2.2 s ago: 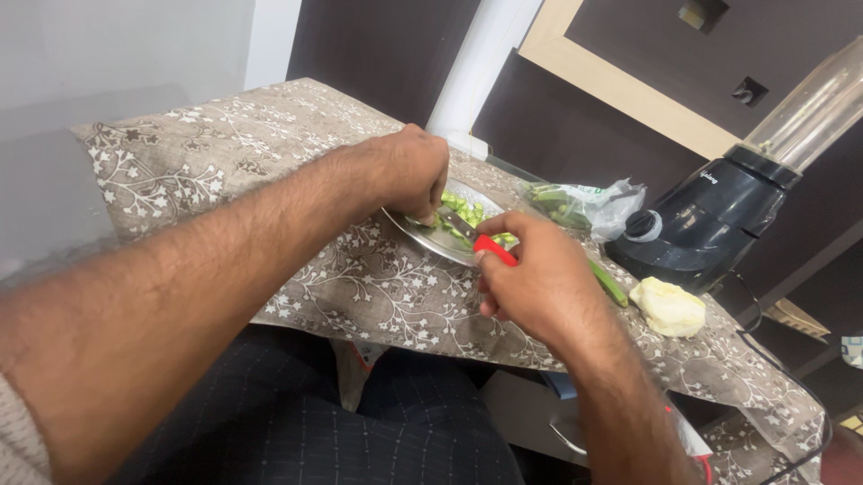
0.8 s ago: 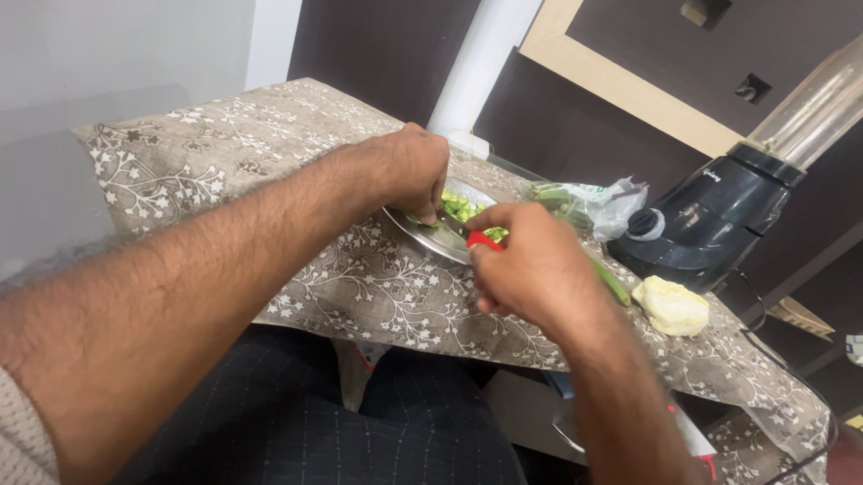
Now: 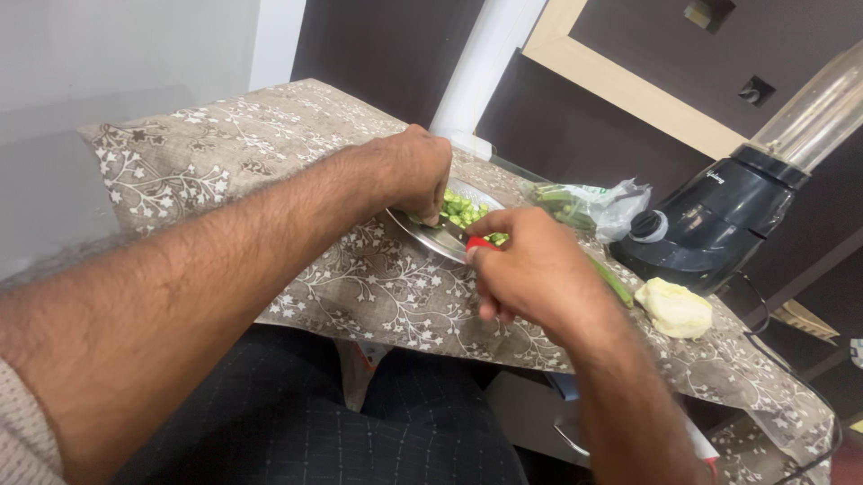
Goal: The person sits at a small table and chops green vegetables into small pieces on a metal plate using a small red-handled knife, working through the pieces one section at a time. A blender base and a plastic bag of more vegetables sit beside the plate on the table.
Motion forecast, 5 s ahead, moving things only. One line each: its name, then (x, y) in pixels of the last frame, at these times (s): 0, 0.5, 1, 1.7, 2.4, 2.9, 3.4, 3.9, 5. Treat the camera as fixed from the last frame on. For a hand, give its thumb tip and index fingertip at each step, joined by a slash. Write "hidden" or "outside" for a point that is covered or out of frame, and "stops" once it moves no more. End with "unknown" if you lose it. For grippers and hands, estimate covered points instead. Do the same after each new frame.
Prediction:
small red-handled knife: (469, 241) (469, 242) (469, 243) (469, 244) (511, 235) (528, 228) (563, 245) (577, 235) (480, 240)
left hand: (431, 226)/(432, 211) (419, 223)/(425, 196) (425, 225)/(426, 196) (424, 223)/(429, 186) (429, 228)/(426, 203) (435, 203)/(452, 179) (443, 208)/(460, 167) (426, 221)/(427, 203) (431, 231)/(430, 217)
right hand: (466, 252)/(470, 236) (472, 253)/(472, 238) (468, 253)/(472, 240) (466, 254)/(472, 242) (516, 250)/(513, 229) (522, 243)/(520, 218) (571, 250)/(562, 247) (581, 234)/(580, 238) (480, 255)/(484, 232)

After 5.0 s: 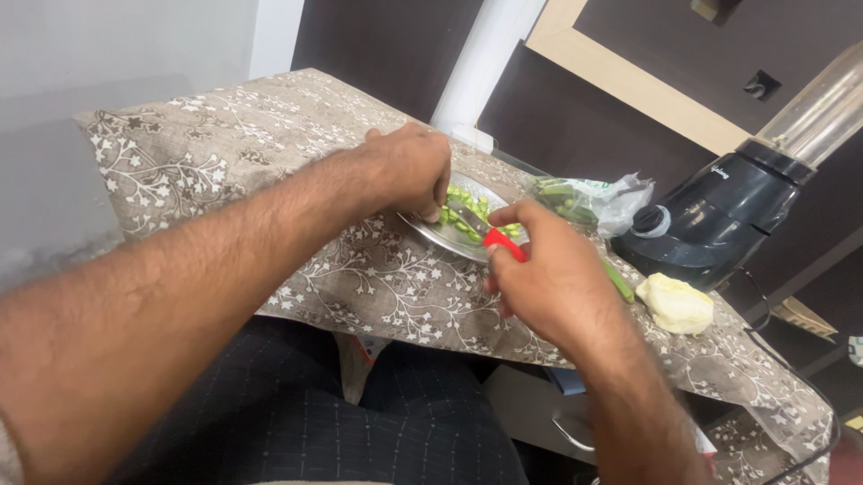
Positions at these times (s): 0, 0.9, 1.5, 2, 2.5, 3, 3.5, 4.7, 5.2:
right hand: (488, 249)/(493, 226) (479, 251)/(480, 230) (477, 248)/(480, 229) (484, 254)/(485, 230) (486, 257)/(488, 237) (486, 254)/(479, 242) (508, 248)/(505, 234) (489, 250)/(491, 233) (481, 248)/(486, 229)

